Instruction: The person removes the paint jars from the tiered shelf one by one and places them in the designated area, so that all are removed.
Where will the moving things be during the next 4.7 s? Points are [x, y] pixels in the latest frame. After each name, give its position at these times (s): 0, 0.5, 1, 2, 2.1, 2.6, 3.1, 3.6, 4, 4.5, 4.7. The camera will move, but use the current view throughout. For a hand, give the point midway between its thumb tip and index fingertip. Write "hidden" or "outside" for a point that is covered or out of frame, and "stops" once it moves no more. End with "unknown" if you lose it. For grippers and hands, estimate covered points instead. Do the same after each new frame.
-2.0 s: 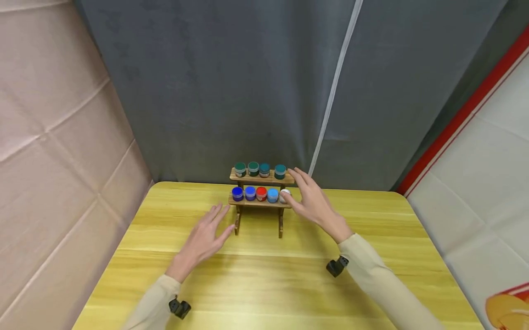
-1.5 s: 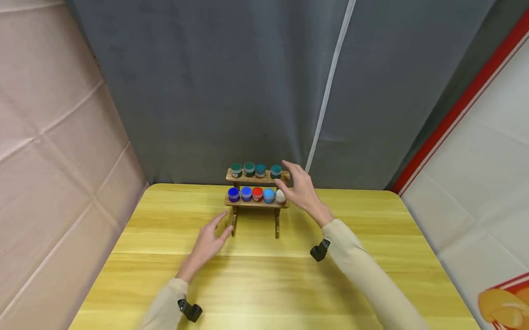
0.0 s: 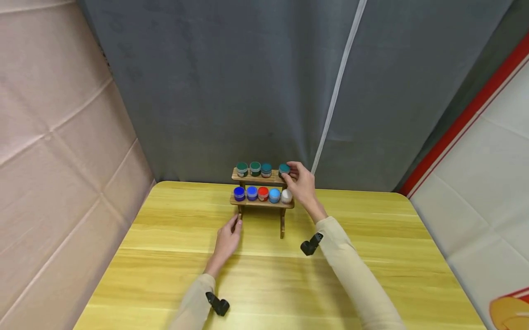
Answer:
teal-lidded paint jar: [284, 171] [294, 168] [309, 170] [313, 189] [311, 191] [307, 202] [305, 208] stops
right hand: [285, 169] [295, 167] [310, 169] [314, 189] [313, 192] [308, 203] [307, 208] [310, 192] [306, 175] [288, 167] [281, 165]

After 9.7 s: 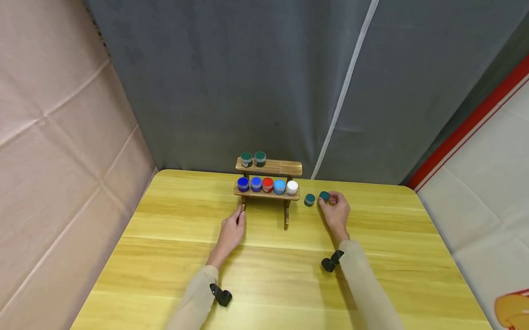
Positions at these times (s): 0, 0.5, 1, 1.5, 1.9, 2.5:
right hand: [326, 197] [325, 202] [326, 192] [326, 171] [316, 157] [294, 149]

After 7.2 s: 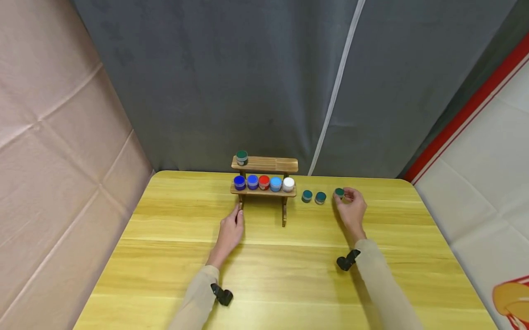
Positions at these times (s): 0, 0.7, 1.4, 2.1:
right hand: [341, 192] [338, 197] [333, 172] [300, 152]

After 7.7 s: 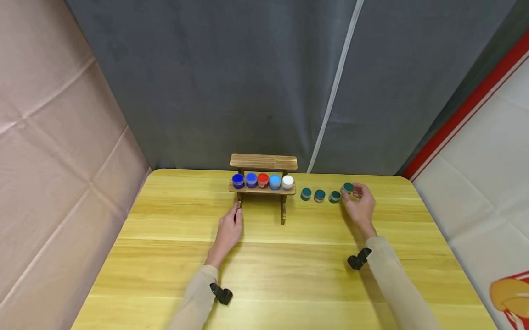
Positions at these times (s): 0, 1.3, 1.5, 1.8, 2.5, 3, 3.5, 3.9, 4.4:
right hand: [349, 189] [351, 197] [351, 194] [349, 189] [328, 185] [313, 184] [299, 185] [290, 184] [285, 181]

